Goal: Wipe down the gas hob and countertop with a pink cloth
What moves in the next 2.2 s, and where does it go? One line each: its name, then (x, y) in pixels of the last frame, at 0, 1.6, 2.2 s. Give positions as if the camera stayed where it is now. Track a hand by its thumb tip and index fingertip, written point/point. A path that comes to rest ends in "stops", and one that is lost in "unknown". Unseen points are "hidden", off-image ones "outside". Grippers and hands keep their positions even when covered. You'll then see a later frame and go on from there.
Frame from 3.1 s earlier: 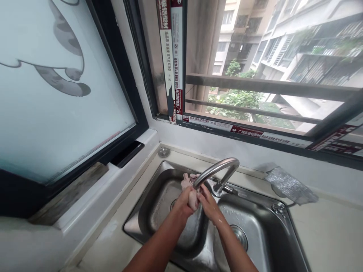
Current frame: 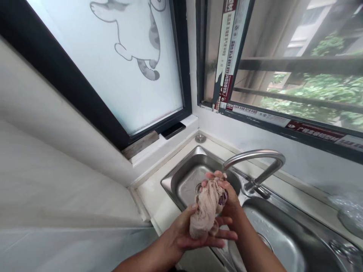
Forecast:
pink cloth: (208, 207) (191, 205) outside
left hand: (198, 205)/(221, 210) (194, 225)/(189, 208) outside
right hand: (217, 182)/(214, 176) (191, 196)/(200, 187) outside

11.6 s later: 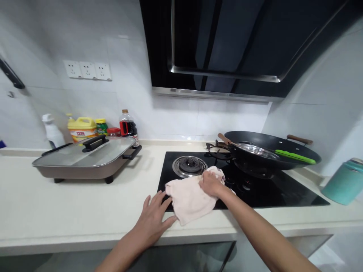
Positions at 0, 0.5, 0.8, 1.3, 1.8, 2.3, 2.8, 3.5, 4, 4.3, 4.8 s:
pink cloth: (194, 194) (198, 183) (171, 222) (215, 220) (295, 206) (262, 188) (259, 181) (225, 168) (205, 177) (181, 202) (218, 206)
left hand: (170, 215)/(171, 200) (155, 207)/(153, 192) (153, 206)/(153, 191) (150, 204)/(152, 194) (153, 211)/(153, 196) (154, 212)/(154, 197) (156, 216)/(155, 198) (157, 214)/(155, 198) (158, 212)/(156, 199) (157, 209)/(155, 203) (153, 207)/(153, 197)
right hand: (199, 181)/(202, 176) (197, 172)/(202, 168) (159, 223)/(165, 196) (212, 215)/(209, 199) (291, 193)/(290, 188) (257, 176)/(259, 175) (259, 183)/(255, 184) (215, 169)/(217, 168) (196, 188)/(195, 186) (162, 209)/(167, 200) (219, 209)/(215, 199)

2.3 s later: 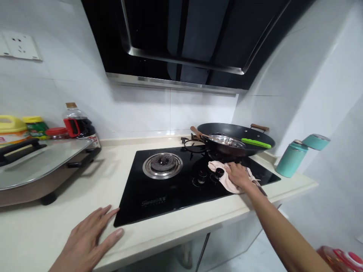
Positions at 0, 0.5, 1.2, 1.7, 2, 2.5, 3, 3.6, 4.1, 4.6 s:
pink cloth: (233, 177) (230, 171) (200, 163) (178, 177) (148, 212) (190, 207) (253, 185) (214, 208) (194, 215) (187, 227)
left hand: (116, 231)/(117, 210) (118, 235)/(119, 212) (119, 233)/(119, 213) (119, 230)/(119, 214) (117, 227)/(117, 219) (113, 225)/(116, 212) (117, 224)/(117, 210) stops
right hand: (227, 167)/(229, 165) (229, 173)/(227, 174) (190, 165)/(192, 164) (168, 191)/(168, 188) (121, 228)/(131, 214) (191, 209)/(188, 199) (256, 181)/(253, 178) (210, 218)/(216, 207) (198, 257)/(185, 226) (182, 241)/(165, 237)

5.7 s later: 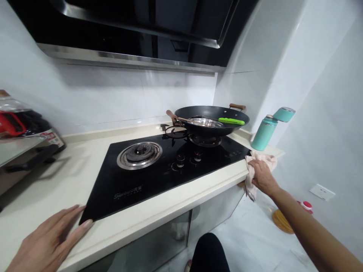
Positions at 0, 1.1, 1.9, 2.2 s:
pink cloth: (258, 168) (147, 231) outside outside
left hand: (85, 225)/(83, 211) outside/(116, 263) outside outside
right hand: (253, 176)/(247, 163) (132, 256)/(108, 243) outside outside

